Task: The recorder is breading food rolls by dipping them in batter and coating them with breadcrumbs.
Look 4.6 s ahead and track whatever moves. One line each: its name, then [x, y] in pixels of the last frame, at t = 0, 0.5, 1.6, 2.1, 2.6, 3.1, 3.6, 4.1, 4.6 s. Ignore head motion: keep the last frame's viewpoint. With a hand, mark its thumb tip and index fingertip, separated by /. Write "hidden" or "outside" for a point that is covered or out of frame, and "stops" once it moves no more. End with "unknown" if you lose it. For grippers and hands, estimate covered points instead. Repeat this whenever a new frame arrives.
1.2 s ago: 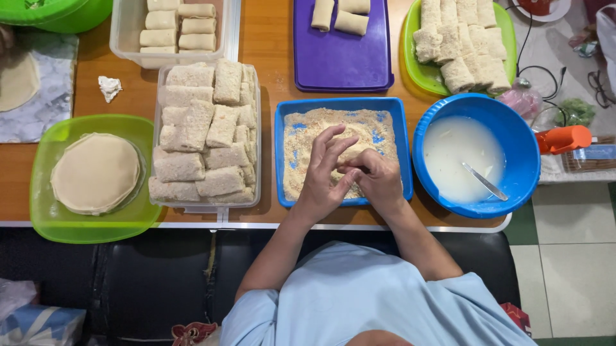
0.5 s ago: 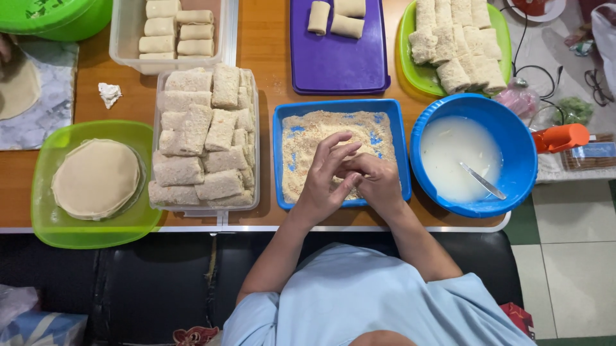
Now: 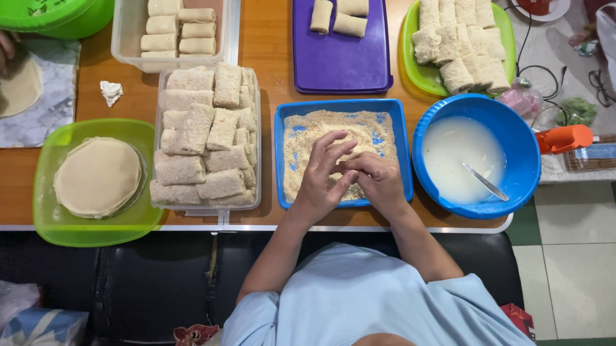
left hand: [356, 172]/[356, 141] [352, 169]/[355, 144] [348, 170]/[351, 157] [354, 170]/[359, 149] [349, 167]/[350, 158] [354, 170]/[359, 158] [349, 164]/[348, 162] [349, 169]/[354, 142] [354, 168]/[351, 165]
right hand: [348, 170]/[344, 165] [354, 162]/[352, 154] [348, 176]/[341, 170] [342, 176]/[339, 167] [338, 183]/[336, 174] [350, 171]/[348, 160] [345, 177]/[343, 162] [359, 163]/[352, 158] [349, 182]/[341, 158]

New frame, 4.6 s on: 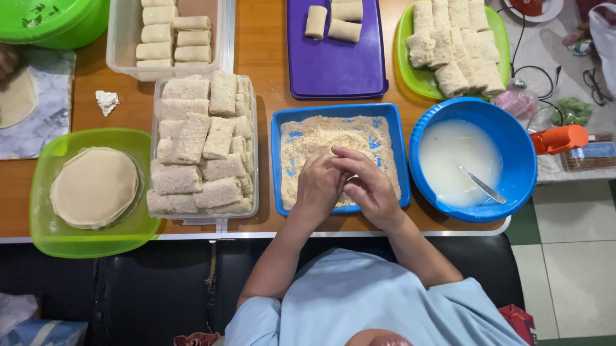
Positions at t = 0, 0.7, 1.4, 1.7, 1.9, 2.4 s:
left hand: [350, 172]/[348, 168] [347, 161]/[343, 169] [343, 159]/[340, 156] [325, 152]/[346, 137] [306, 150]/[323, 124] [315, 145]/[325, 120]
right hand: [345, 186]/[336, 162] [353, 165]/[351, 159] [363, 157]/[352, 144] [329, 182]/[330, 144] [338, 166]/[342, 137] [338, 161]/[337, 133]

